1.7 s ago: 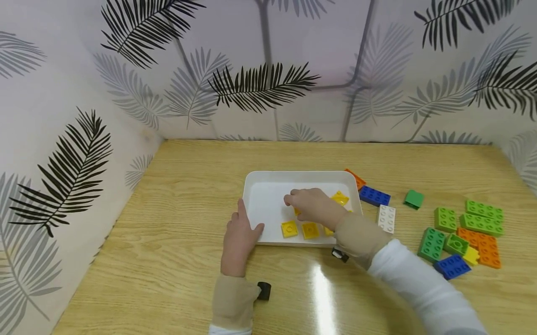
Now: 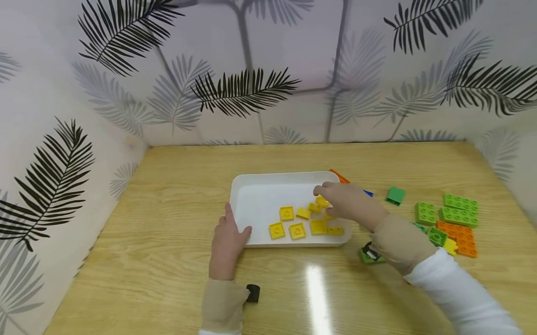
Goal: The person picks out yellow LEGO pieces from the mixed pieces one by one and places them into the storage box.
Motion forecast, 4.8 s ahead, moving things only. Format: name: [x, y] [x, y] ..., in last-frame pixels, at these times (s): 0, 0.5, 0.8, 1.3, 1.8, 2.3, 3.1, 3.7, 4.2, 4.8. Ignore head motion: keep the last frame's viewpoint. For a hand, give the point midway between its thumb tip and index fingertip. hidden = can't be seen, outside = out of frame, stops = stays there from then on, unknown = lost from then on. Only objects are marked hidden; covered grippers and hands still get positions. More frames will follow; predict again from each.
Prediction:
small yellow LEGO brick: [450, 247] [450, 247] [450, 247] [450, 247] [450, 247] [451, 244] [455, 244] [440, 229] [414, 218] [374, 206]
right hand: [319, 203] [341, 203] [359, 205] [397, 216] [424, 231] [435, 240] [436, 239] [423, 226] [396, 215] [361, 204]

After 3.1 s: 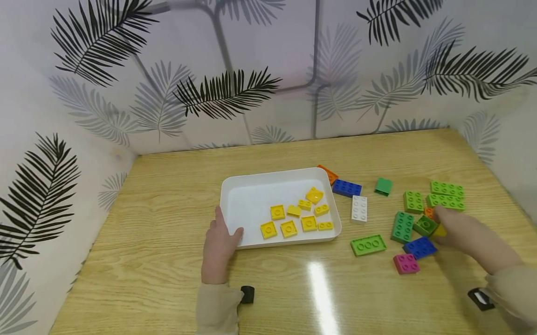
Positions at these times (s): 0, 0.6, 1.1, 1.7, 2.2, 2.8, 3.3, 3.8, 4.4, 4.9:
small yellow LEGO brick: [441, 231] [425, 217] [400, 208] [360, 199] [341, 194] [323, 192] [306, 193] [293, 196] [285, 198] hidden
right hand: [423, 227] [410, 215] [383, 207] [349, 198] [331, 191] [314, 192] [299, 191] [286, 194] [278, 196] unknown

